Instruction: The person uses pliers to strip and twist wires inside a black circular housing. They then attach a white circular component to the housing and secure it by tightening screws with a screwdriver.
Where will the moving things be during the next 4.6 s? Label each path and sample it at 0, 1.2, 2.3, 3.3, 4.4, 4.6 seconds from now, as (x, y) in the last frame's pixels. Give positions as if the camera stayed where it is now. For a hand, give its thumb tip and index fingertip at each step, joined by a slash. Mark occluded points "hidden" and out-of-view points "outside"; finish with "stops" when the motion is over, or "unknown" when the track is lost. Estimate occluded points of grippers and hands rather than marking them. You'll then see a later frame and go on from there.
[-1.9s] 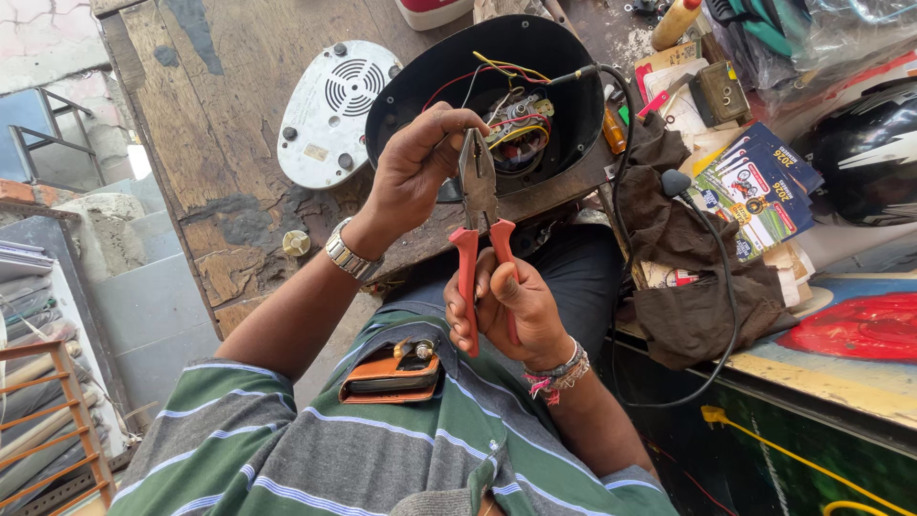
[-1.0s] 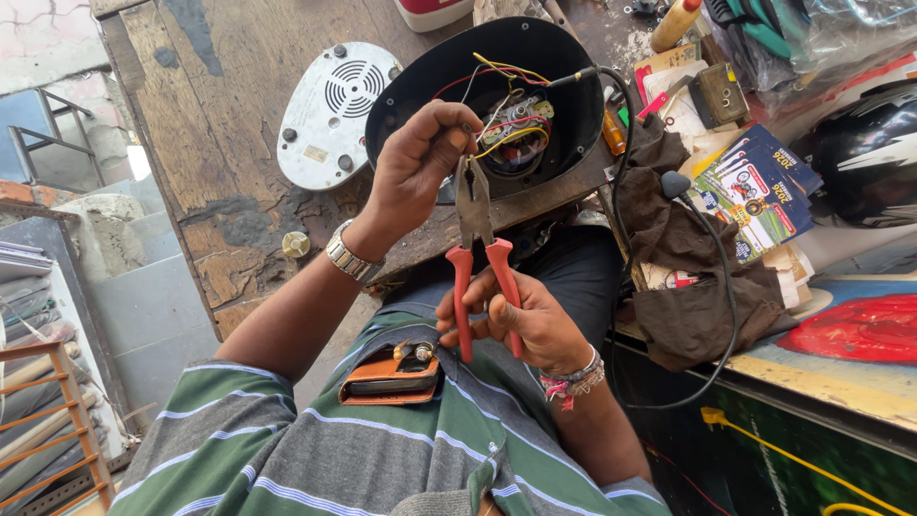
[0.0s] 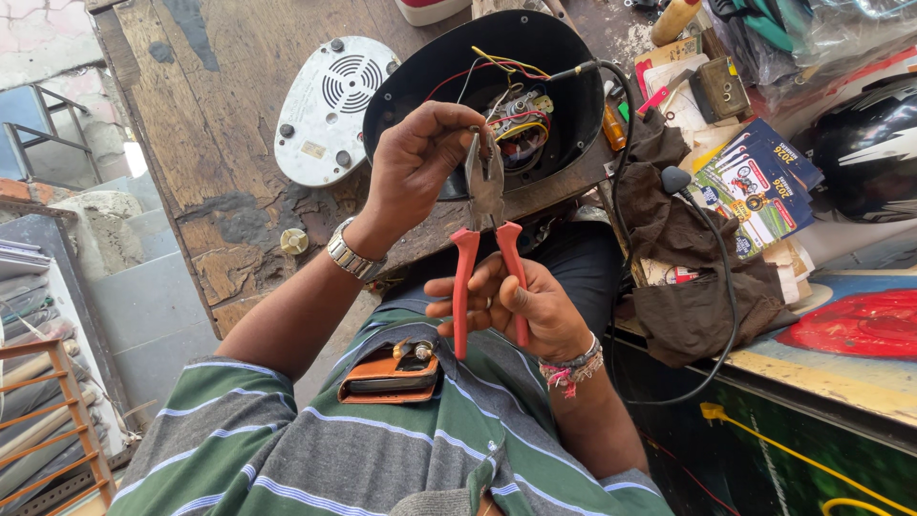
red-handled pliers: (486, 234) (483, 230) (480, 228) (578, 187) hidden hidden
bundle of thin coloured wires: (502, 118) (501, 118) (500, 116) (511, 116) (476, 124) (468, 125)
left hand: (470, 140)/(478, 122) (472, 140)/(485, 123) (471, 139)/(482, 124) (474, 125)/(483, 104) (354, 167)/(320, 109) (336, 188)/(322, 132)
right hand: (517, 281)/(474, 284) (514, 281)/(470, 282) (509, 273)/(478, 287) (551, 210)/(582, 188) (528, 89)/(517, 78) (503, 106)/(499, 76)

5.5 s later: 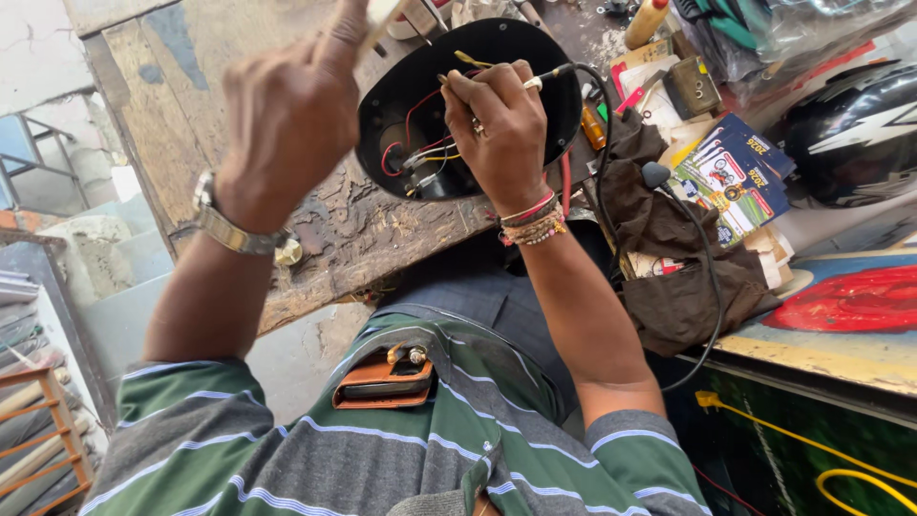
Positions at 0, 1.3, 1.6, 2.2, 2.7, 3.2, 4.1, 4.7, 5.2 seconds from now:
white oval vented cover plate: (378, 14) (402, 31) (408, 33) (410, 34) (409, 32) (419, 37) (390, 37) (384, 38) (393, 34)
bundle of thin coloured wires: (437, 129) (439, 126) (441, 130) (442, 130) (445, 130) (446, 131) (444, 123) (456, 122) (453, 123)
left hand: (345, 49)/outside (384, 85)/(395, 20) (386, 77)/(403, 16) (385, 77)/(401, 16) (392, 70)/(404, 16) (403, 82)/(416, 21) (356, 58)/(378, 35) (350, 72)/(381, 34) (371, 82)/(394, 41)
right hand: (444, 82)/(452, 71) (459, 71)/(465, 65) (463, 72)/(470, 70) (461, 74)/(471, 70) (463, 73)/(471, 68) (466, 74)/(474, 75) (461, 106)/(470, 93) (473, 81)/(474, 67) (462, 91)/(465, 74)

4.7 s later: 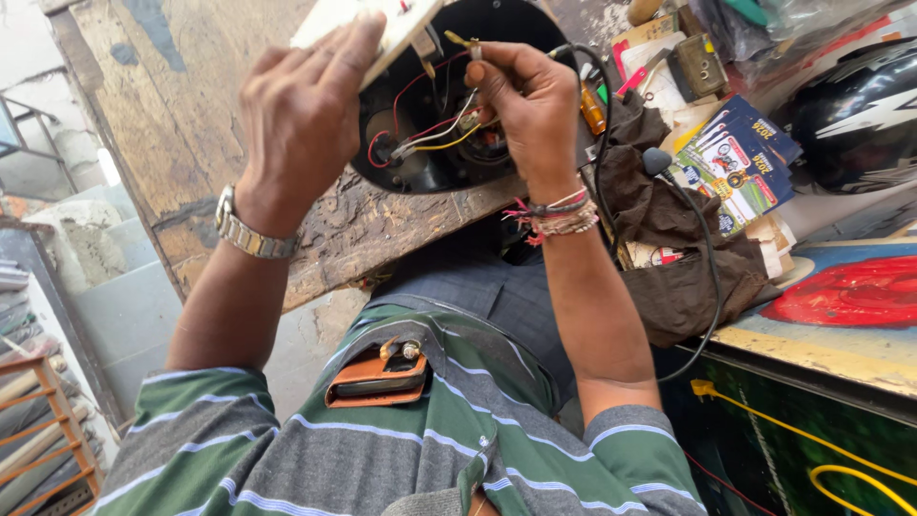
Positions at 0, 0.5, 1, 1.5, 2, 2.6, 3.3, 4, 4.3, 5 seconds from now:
white oval vented cover plate: (370, 29) (378, 26) (385, 23) (385, 21) (397, 24) (392, 25) (403, 25) (410, 25) (412, 26) (403, 19)
left hand: (338, 61)/(369, 20) (360, 72)/(384, 28) (360, 72)/(388, 23) (360, 75)/(386, 19) (370, 81)/(395, 26) (356, 84)/(388, 26) (368, 85)/(401, 28) (394, 93)/(418, 45) (395, 94)/(417, 51) (391, 72)/(413, 31)
right hand: (468, 69)/(469, 53) (457, 79)/(459, 60) (460, 75)/(478, 80) (466, 69)/(473, 43) (473, 73)/(475, 64) (480, 91)/(477, 80) (485, 73)/(471, 79) (486, 73)/(472, 84) (484, 73)/(473, 83) (485, 75)/(479, 66)

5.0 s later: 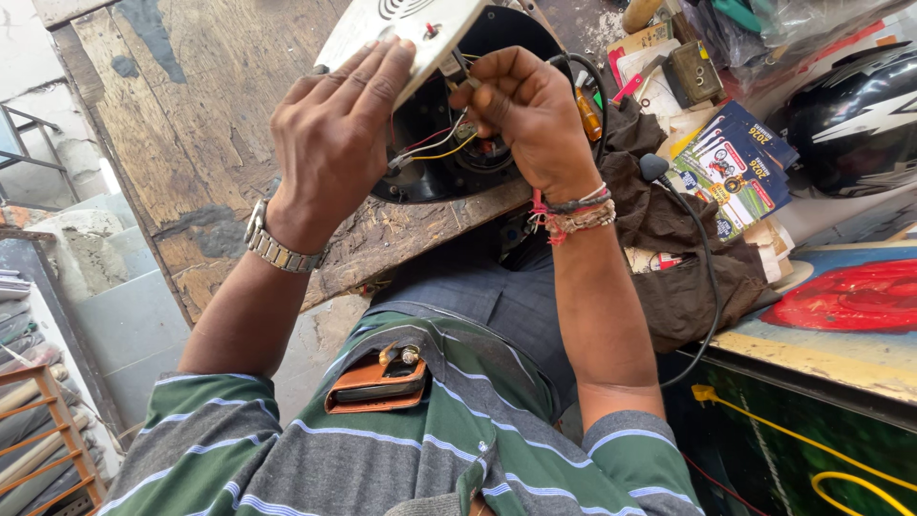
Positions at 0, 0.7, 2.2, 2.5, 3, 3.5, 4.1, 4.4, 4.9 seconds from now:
white oval vented cover plate: (398, 32) (391, 29) (411, 56) (450, 93) (458, 106) (463, 98) (459, 104) stops
black oval appliance housing: (456, 103) (456, 103) (456, 103) (456, 103) (456, 103) (445, 185) hidden hidden hidden
left hand: (387, 83)/(408, 43) (376, 87)/(403, 39) (391, 118)/(411, 96) (405, 164)/(437, 146) (382, 202)/(350, 64) (356, 100)/(343, 46) (362, 121)/(345, 65) (359, 126)/(349, 67) (361, 130)/(351, 71)
right hand: (480, 83)/(474, 75) (465, 88)/(470, 67) (515, 120)/(529, 103) (560, 138)/(621, 69) (541, 143)/(548, 77) (533, 166)/(557, 72) (534, 169)/(547, 83) (532, 179)/(545, 87) (528, 180)/(547, 87)

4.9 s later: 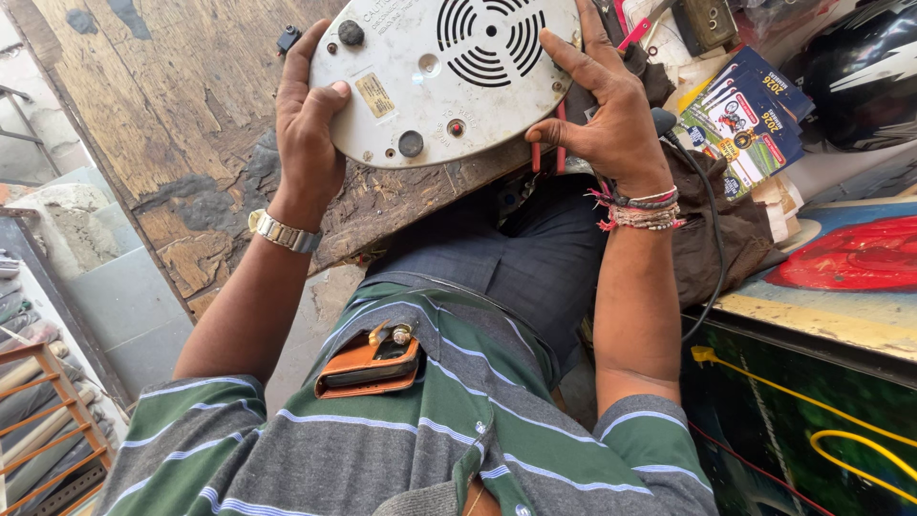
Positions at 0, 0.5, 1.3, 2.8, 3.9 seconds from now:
white oval vented cover plate: (443, 67) (445, 69) (441, 66) (433, 84) (492, 91)
left hand: (340, 93)/(325, 25) (352, 96)/(330, 22) (351, 91)/(325, 18) outside (509, 135)/(533, 62)
right hand: (524, 143)/(543, 37) (513, 146)/(547, 33) (525, 139)/(570, 8) (437, 187)/(466, 132) (563, 90)/(567, 71)

